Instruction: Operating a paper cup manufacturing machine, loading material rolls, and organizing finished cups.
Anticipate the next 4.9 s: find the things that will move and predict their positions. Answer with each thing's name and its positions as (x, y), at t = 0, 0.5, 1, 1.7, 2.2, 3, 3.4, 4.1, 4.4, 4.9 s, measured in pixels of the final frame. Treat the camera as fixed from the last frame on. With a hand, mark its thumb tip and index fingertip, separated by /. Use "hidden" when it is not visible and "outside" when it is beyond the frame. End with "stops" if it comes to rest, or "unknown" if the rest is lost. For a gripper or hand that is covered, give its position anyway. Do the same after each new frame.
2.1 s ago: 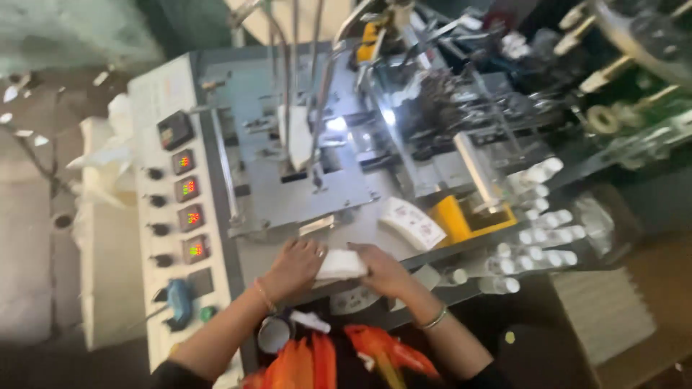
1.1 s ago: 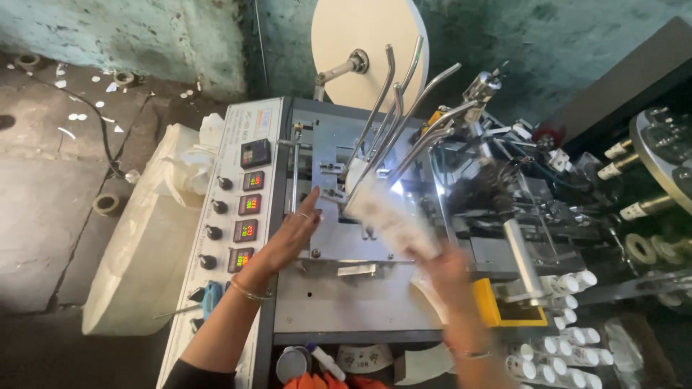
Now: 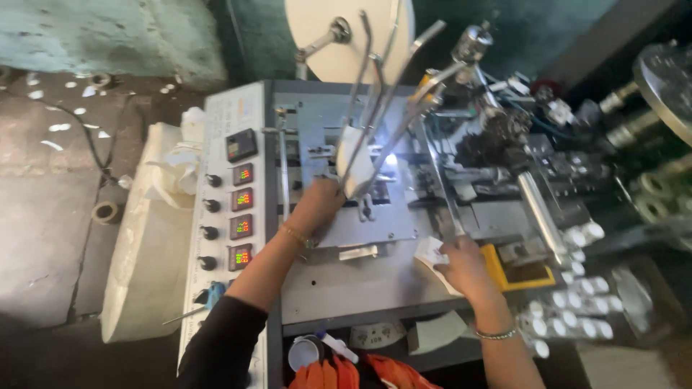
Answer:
bundle of printed cup blanks: hidden (446, 253) (392, 330) (375, 331) (395, 290) (373, 284) (373, 284) (373, 284) (373, 284) (364, 281)
left hand: (342, 193)/(337, 197) (386, 253)/(382, 261) (387, 343)/(387, 343) (374, 342)/(372, 327) (378, 289)/(375, 285) (397, 310)/(396, 315) (391, 350)/(385, 350) (378, 344)/(372, 323) (375, 324)/(373, 310) (368, 303)/(352, 278)
right hand: (434, 265)/(437, 247) (449, 278)/(459, 269) (409, 341)/(408, 328) (378, 314)/(393, 320) (414, 284)/(414, 271) (419, 309)/(425, 299) (409, 346)/(402, 329) (379, 325)/(395, 317) (378, 299)/(388, 302) (375, 285)/(376, 274)

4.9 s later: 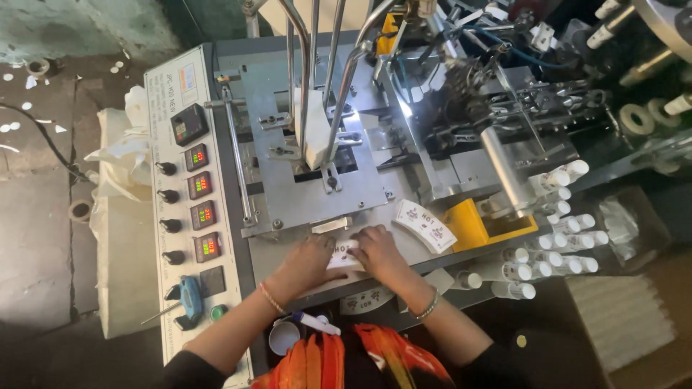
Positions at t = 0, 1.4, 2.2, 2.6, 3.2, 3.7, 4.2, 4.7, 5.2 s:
pile of printed cup blanks: (424, 226) (424, 226) (424, 226) (424, 226) (424, 226) (424, 226) (424, 226) (424, 226) (396, 222)
left hand: (347, 275)/(329, 251) (370, 327)/(359, 314) (344, 254)/(341, 261) (348, 271)/(334, 240) (369, 286)/(371, 287) (367, 342)/(356, 330) (363, 314)/(360, 300) (345, 255)/(338, 249) (337, 264)/(343, 253)
right hand: (353, 256)/(354, 244) (382, 316)/(380, 308) (364, 252)/(363, 232) (385, 237)/(389, 230) (403, 283)/(403, 267) (388, 329)/(387, 320) (355, 294)/(372, 290) (359, 253)/(354, 231) (399, 239)/(403, 229)

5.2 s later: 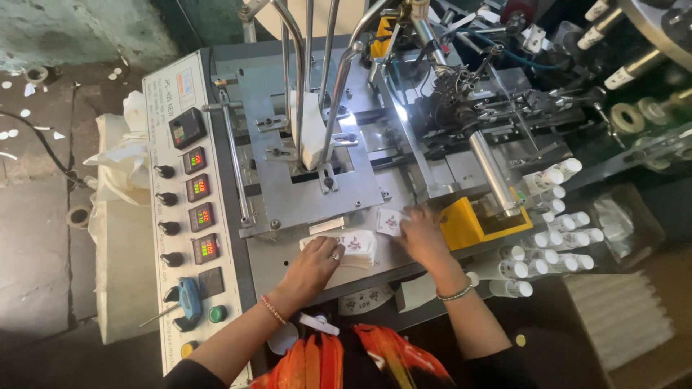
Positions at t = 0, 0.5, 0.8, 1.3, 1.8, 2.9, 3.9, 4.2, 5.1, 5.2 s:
pile of printed cup blanks: (391, 221) (358, 294) (355, 318) (358, 319) (337, 257) hidden hidden hidden hidden hidden
bundle of printed cup blanks: (350, 246) (336, 266) (336, 266) (336, 266) (336, 266) (348, 273) (341, 227) (301, 238) outside (318, 15)
left hand: (334, 264)/(339, 252) (361, 295)/(361, 296) (359, 321)/(354, 314) (356, 321)/(354, 296) (347, 260)/(337, 259) (334, 274)/(336, 247) (315, 239)/(319, 202) (320, 212)/(304, 172) (257, 222)/(263, 222) (260, 224)/(265, 226)
right hand: (395, 238)/(399, 229) (371, 303)/(380, 289) (378, 312)/(372, 298) (383, 316)/(365, 295) (368, 250)/(358, 228) (360, 273)/(353, 242) (354, 253)/(352, 221) (314, 245)/(305, 239) (334, 18)/(343, 16) (321, 62)/(326, 60)

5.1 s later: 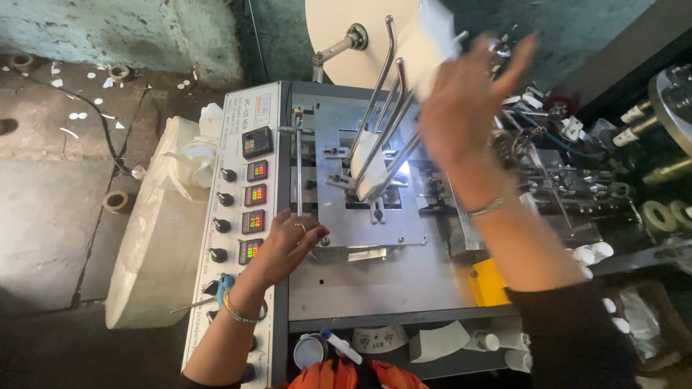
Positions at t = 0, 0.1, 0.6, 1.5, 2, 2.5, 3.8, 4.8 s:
bundle of printed cup blanks: (428, 45) (415, 73) (374, 154) hidden hidden hidden hidden hidden
stack of white cup blanks: (439, 340) (439, 340) (439, 340) (458, 341) (450, 356) (448, 373) outside (299, 387)
white and blue marker-like tool: (342, 346) (342, 346) (342, 346) (342, 346) (342, 346) (342, 346) (342, 346) (369, 351)
left hand: (320, 233)/(322, 235) (322, 236)/(322, 239) (352, 198)/(347, 208) (434, 342)/(430, 340) (436, 358)/(423, 351) (438, 358)/(423, 367) (381, 370)/(397, 358) (244, 382)/(274, 327)
right hand: (441, 79)/(449, 79) (415, 110)/(419, 110) (424, 255)/(429, 241) (453, 350)/(452, 355) (443, 367)/(438, 374) (450, 379)/(449, 384) (439, 338)/(400, 349) (361, 363)/(353, 340)

